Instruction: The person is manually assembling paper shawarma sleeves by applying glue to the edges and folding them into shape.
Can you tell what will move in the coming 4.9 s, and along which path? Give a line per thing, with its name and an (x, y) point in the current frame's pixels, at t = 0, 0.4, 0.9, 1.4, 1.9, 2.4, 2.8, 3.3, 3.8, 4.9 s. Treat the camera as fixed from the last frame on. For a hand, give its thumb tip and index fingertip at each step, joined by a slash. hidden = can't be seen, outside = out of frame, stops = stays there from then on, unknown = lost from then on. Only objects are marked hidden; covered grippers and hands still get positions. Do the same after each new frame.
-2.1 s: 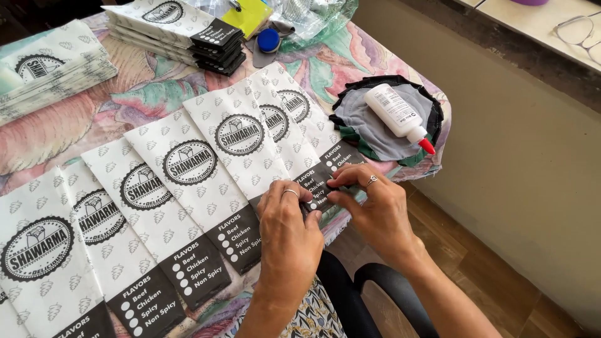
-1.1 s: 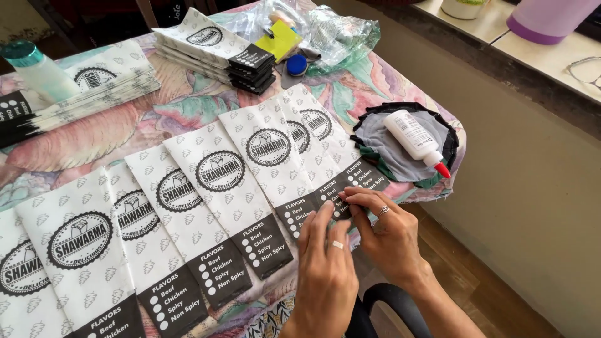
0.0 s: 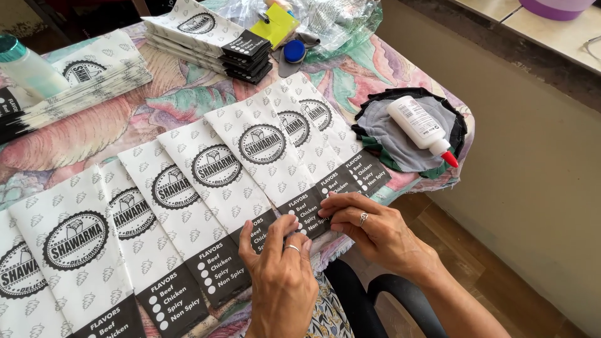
left hand: (307, 241)/(305, 236) (309, 237)/(303, 236) (306, 238)/(299, 226) (313, 236)/(297, 220) (326, 229)/(298, 209) (310, 239)/(302, 219) (292, 254)/(292, 241) (276, 276)/(266, 265) (270, 272)/(264, 267) (268, 270)/(255, 256)
right hand: (338, 224)/(334, 226) (328, 221)/(337, 223) (324, 217)/(329, 211) (330, 216)/(326, 211) (323, 216)/(326, 211) (319, 224)/(325, 212) (337, 220)/(316, 217) (296, 261)/(290, 251) (289, 251)/(289, 254) (284, 243)/(281, 237)

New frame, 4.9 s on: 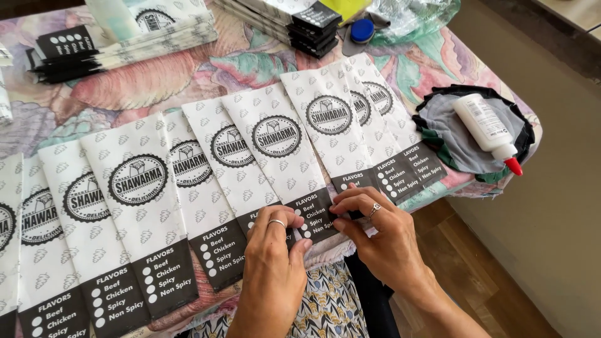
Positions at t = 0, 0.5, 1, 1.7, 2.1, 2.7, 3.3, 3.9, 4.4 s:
left hand: (308, 243)/(301, 226) (326, 232)/(305, 221) (315, 242)/(306, 221) (272, 274)/(265, 255) (279, 275)/(269, 264) (274, 263)/(262, 259) (289, 254)/(265, 244) (281, 254)/(265, 236) (256, 285)/(258, 268)
right hand: (335, 218)/(335, 211) (333, 219)/(335, 211) (324, 228)/(333, 210) (302, 262)/(287, 247) (311, 259)/(300, 254) (293, 247)/(303, 243) (297, 242)/(295, 236) (295, 241)/(295, 234) (304, 250)/(283, 240)

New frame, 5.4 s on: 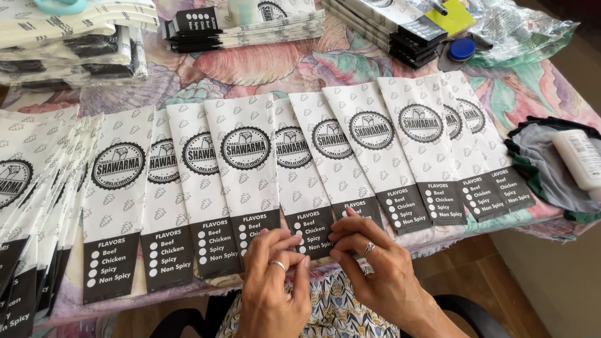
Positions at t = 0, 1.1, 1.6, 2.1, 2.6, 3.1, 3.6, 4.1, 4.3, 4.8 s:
left hand: (303, 257)/(301, 265) (299, 249)/(303, 241) (288, 276)/(294, 269) (261, 278)/(255, 261) (255, 271)/(252, 275) (248, 270)/(248, 258) (255, 265)/(255, 252) (210, 289)/(202, 268) (211, 291)/(203, 280) (203, 277)/(194, 290)
right hand: (336, 249)/(337, 254) (330, 249)/(331, 238) (338, 245)/(320, 238) (295, 271)/(281, 259) (286, 262)/(285, 267) (283, 257)/(279, 242) (285, 258)/(276, 243) (235, 283)/(224, 264) (238, 285)/(232, 277) (233, 270)/(238, 272)

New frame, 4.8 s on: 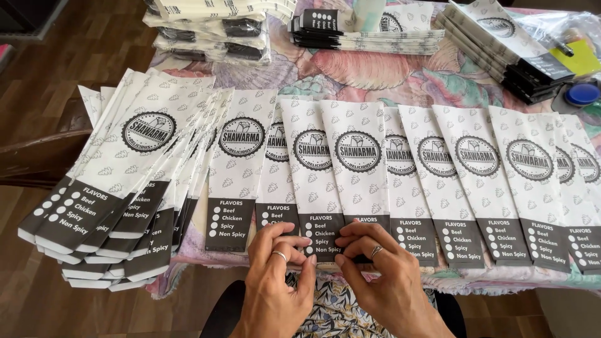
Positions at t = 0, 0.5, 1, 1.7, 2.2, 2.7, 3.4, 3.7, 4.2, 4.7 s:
left hand: (309, 255)/(301, 265) (306, 253)/(306, 245) (296, 257)/(306, 247) (265, 269)/(262, 249) (261, 250)/(248, 249) (261, 248)/(254, 236) (225, 258)/(216, 237) (207, 260)/(213, 240) (203, 260)/(210, 261) (214, 248)/(203, 242)
right hand: (339, 256)/(342, 259) (334, 253)/(329, 243) (337, 254)/(331, 243) (291, 264)/(286, 253) (291, 251)/(294, 251) (289, 249)/(288, 241) (292, 251)/(284, 238) (232, 263)/(228, 243) (245, 255)/(242, 254) (243, 247)/(240, 241)

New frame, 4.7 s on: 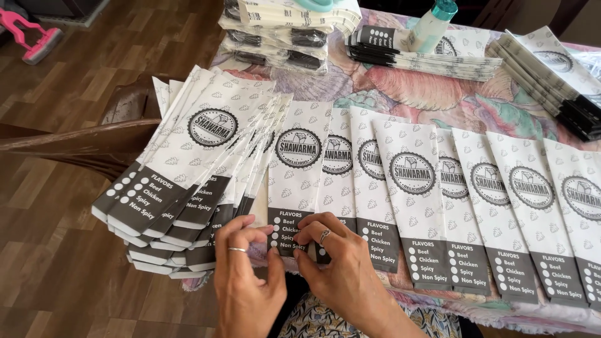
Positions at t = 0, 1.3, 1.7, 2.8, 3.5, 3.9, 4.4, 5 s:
bunch of printed paper shawarma sleeves: (451, 205) (451, 205) (449, 198) (452, 192) (447, 197) stops
printed paper shawarma sleeve: hidden hidden hidden outside outside outside (576, 197) (518, 208)
left hand: (272, 249)/(265, 242) (235, 235)/(230, 221) (297, 201)/(289, 162) (522, 334)/(503, 261) outside outside outside outside
right hand: (300, 251)/(299, 245) (312, 255)/(306, 245) (524, 239)/(568, 202) (548, 225)/(586, 201) (490, 337)/(500, 330) outside outside outside

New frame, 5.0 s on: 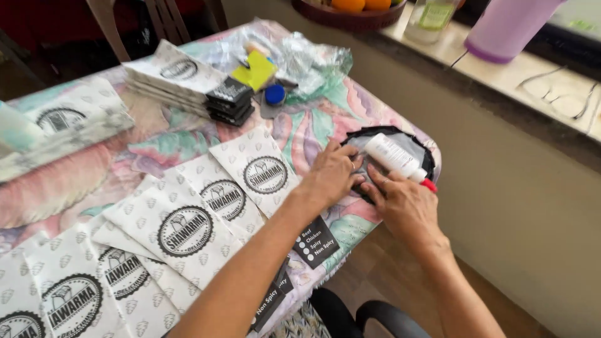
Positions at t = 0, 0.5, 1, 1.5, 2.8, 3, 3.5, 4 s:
bunch of printed paper shawarma sleeves: (160, 263) (160, 263) (160, 263) (160, 263) (170, 293) (180, 290) (187, 299) (97, 298)
round gray and black cloth pad: (390, 164) (381, 168) (382, 165) (372, 176) (352, 219) stops
left hand: (362, 178)/(354, 169) (339, 182)/(356, 172) (346, 170)/(344, 186) (288, 198)/(279, 205) (131, 296)/(43, 292) (130, 292)/(42, 293) (138, 301)/(61, 295) (13, 323)/(28, 291)
right hand: (362, 186)/(367, 168) (386, 207)/(377, 188) (386, 190)/(381, 177) (368, 199)/(375, 199) (165, 275)/(175, 241) (183, 278)/(213, 247) (156, 317)/(196, 253) outside/(84, 287)

